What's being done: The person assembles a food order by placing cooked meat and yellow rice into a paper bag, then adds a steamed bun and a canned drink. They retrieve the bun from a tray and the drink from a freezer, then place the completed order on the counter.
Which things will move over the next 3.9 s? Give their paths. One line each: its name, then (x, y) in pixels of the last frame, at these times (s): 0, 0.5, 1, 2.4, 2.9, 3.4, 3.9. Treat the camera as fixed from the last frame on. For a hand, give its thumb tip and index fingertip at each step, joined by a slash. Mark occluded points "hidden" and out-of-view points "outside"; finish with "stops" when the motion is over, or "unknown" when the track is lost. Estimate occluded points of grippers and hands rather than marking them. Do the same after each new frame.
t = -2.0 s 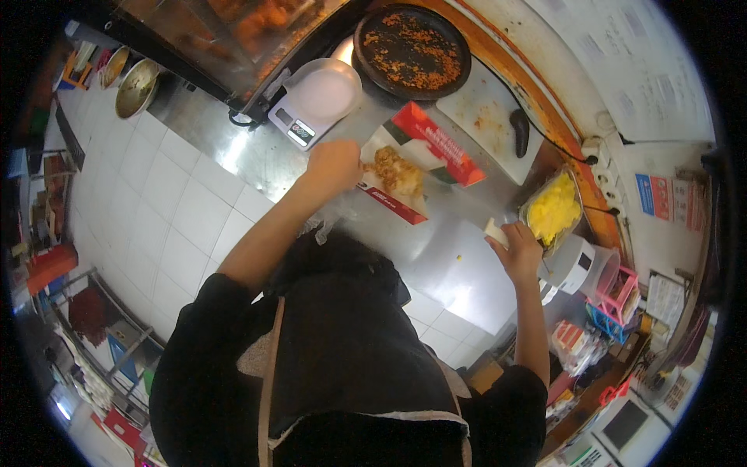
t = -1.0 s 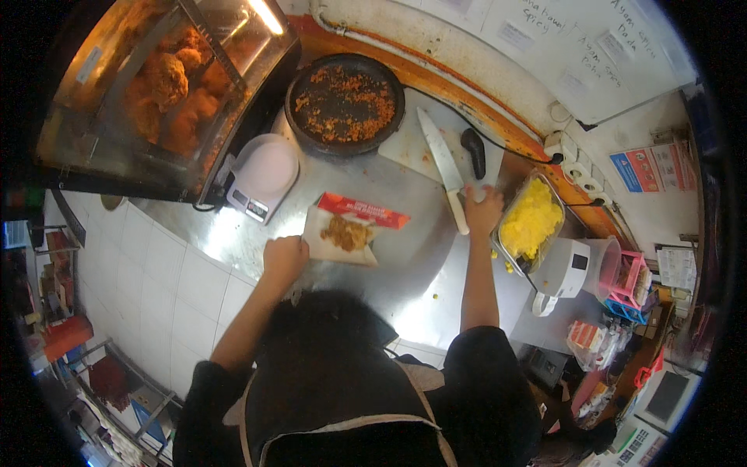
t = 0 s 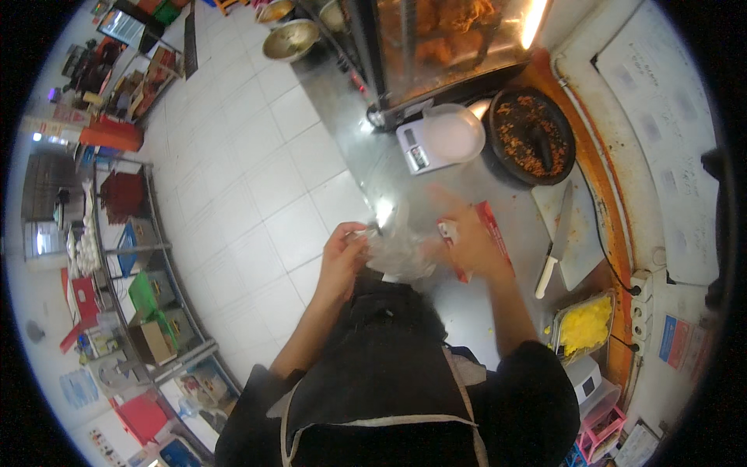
clear plastic glove: (397, 249) (368, 305) (274, 252) (251, 26) stops
left hand: (363, 237)/(364, 228) (370, 320)/(372, 313) (276, 252)/(278, 253) (170, 78)/(176, 79) (181, 89)/(182, 95) outside outside
right hand: (429, 243)/(433, 202) (377, 311)/(370, 295) (286, 257)/(285, 252) (183, 53)/(187, 56) outside outside outside

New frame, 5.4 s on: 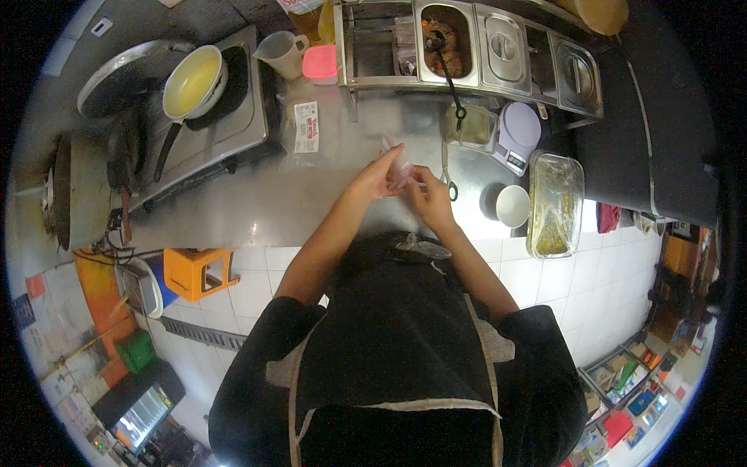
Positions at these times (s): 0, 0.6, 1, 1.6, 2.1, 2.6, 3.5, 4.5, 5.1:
small clear plastic bag: hidden hidden hidden (465, 171) (425, 173) (402, 171) (421, 183) (424, 200) (429, 200)
left hand: (400, 149)/(404, 160) (403, 150)/(409, 156) (397, 142)/(408, 150) (400, 158)/(393, 166) (429, 167)/(426, 176) (386, 161)/(397, 161) (418, 183)/(422, 188) (425, 195)/(424, 199) (424, 202)/(417, 205)
right hand: (409, 184)/(414, 167) (413, 183)/(414, 177) (421, 179)/(425, 181) (475, 174)/(479, 174) (447, 174)/(451, 160) (408, 179)/(411, 155) (422, 188)/(423, 188) (427, 203)/(432, 204) (429, 209)/(431, 208)

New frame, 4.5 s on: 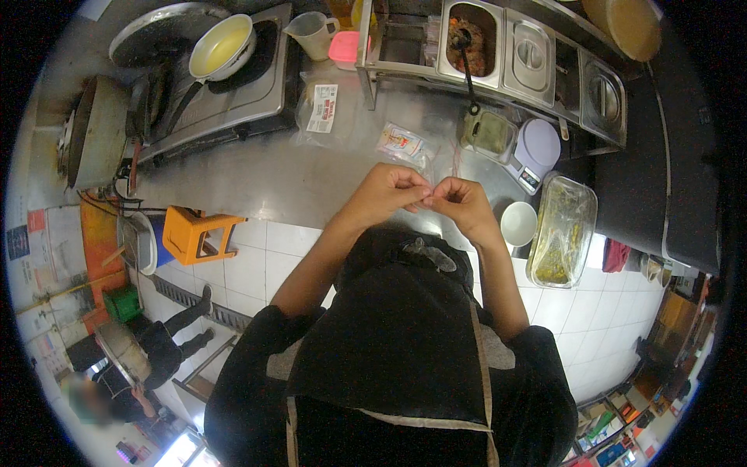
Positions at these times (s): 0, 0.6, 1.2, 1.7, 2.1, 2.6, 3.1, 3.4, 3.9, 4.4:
small clear plastic bag: (425, 196) (431, 199) (429, 192) (428, 173) (425, 170) (426, 135) (441, 84) (442, 84) (433, 81) (431, 93)
long black spoon: (467, 70) (467, 70) (467, 70) (467, 70) (467, 70) (466, 49) (480, 39) (471, 53) (498, 78) (487, 82)
left hand: (427, 191)/(426, 195) (426, 200)/(419, 202) (421, 189)/(411, 195) (420, 185)/(409, 171) (433, 194)/(424, 157) (442, 152)/(424, 119) (461, 92)/(442, 73) (461, 92)/(440, 78) (455, 89)/(436, 73) (450, 105)/(428, 89)
right hand: (427, 199)/(433, 202) (429, 207)/(432, 207) (425, 195)/(438, 200) (432, 172)/(447, 173) (427, 173)/(448, 177) (480, 67)/(491, 66) (493, 50)/(492, 49) (486, 64)/(483, 62) (504, 75)/(493, 78) (505, 101)/(499, 102)

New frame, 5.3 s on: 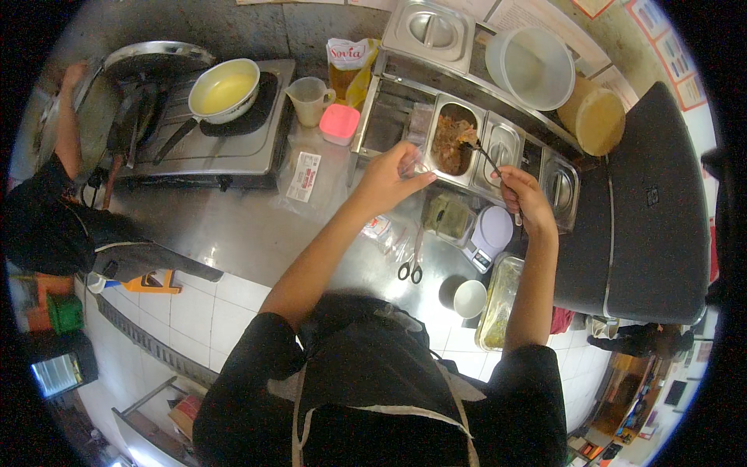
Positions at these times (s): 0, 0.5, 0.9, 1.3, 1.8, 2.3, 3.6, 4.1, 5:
steel pan lid: (501, 152) (501, 152) (501, 152) (501, 152) (501, 152) (501, 152) (501, 152) (505, 157) (454, 136)
small clear plastic bag: (414, 166) (431, 152) (440, 170) (448, 162) (460, 154) (453, 136) (427, 152) (438, 139) (441, 205)
long black spoon: (487, 158) (479, 166) (490, 180) (482, 160) (488, 148) (479, 148) (473, 185) (473, 185) hidden
left hand: (431, 178)/(416, 162) (445, 169)/(429, 150) (448, 193)/(441, 157) (460, 187)/(449, 148) (478, 172)/(462, 145) (473, 148)/(452, 126) (446, 143)/(444, 133) (441, 122)/(470, 117) (449, 184)/(472, 192)
right hand: (502, 175)/(492, 176) (496, 187)/(487, 185) (520, 189)/(514, 185) (514, 160)/(511, 156) (519, 150)/(519, 151) (515, 174)/(508, 157) (496, 151)/(497, 143) (498, 158)/(507, 167) (474, 197)/(469, 194)

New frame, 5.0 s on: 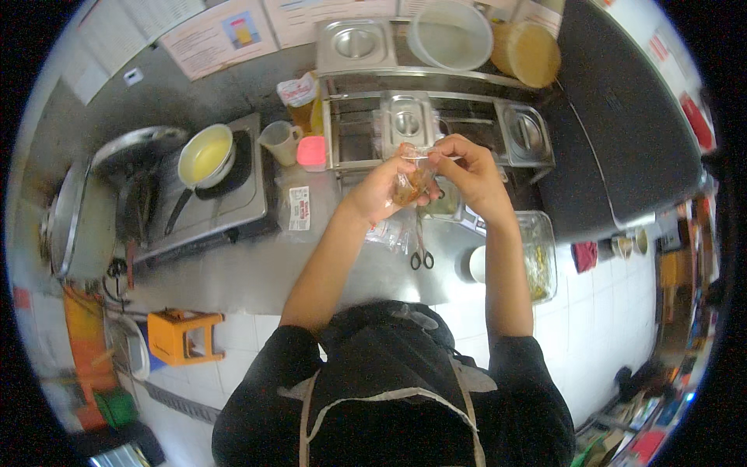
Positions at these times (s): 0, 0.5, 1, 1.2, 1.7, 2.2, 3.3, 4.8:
small clear plastic bag: (411, 181) (529, 279) (569, 386) (579, 398) (599, 433) (599, 385) (589, 430) (619, 376)
white paper-wrapped ball: hidden hidden hidden hidden hidden hidden outside (617, 318)
left hand: (410, 161)/(434, 160) (536, 262)/(532, 263) (579, 376)/(574, 376) (587, 390)/(583, 390) (606, 432)/(602, 432) (600, 386)/(599, 385) (589, 432)/(587, 430) (619, 377)/(617, 380)
right hand: (435, 163)/(432, 162) (546, 280)/(544, 280) (577, 386)/(574, 385) (587, 399)/(584, 397) (594, 442)/(593, 439) (530, 453)/(517, 450) unknown

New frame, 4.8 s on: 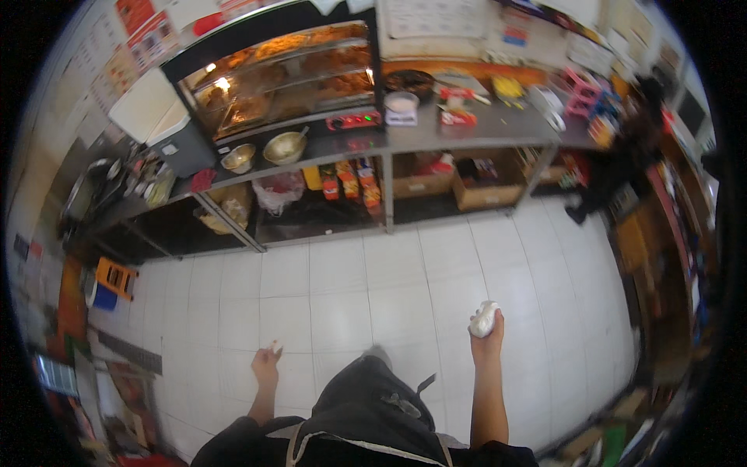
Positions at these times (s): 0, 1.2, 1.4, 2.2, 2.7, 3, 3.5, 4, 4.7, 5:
small clear plastic bag: (274, 348) (457, 168) (462, 174) (452, 187) (452, 175) (458, 177) stops
white paper-wrapped ball: (483, 319) (464, 140) (457, 145) (448, 155) (439, 163) (441, 179) stops
left hand: (271, 349)/(275, 357) (457, 135)/(455, 135) (456, 137)/(454, 138) (450, 140)/(449, 139) (444, 121)/(436, 118) (439, 135)/(434, 129) (475, 122)/(467, 115) (509, 111)/(497, 105) stops
right hand: (500, 313)/(488, 307) (458, 98)/(452, 106) (449, 103)/(444, 111) (439, 121)/(448, 120) (455, 115)/(454, 113) (474, 107)/(474, 101) (523, 109)/(520, 107) (521, 110)/(516, 105) (518, 106)/(521, 107) (515, 109)/(514, 107)

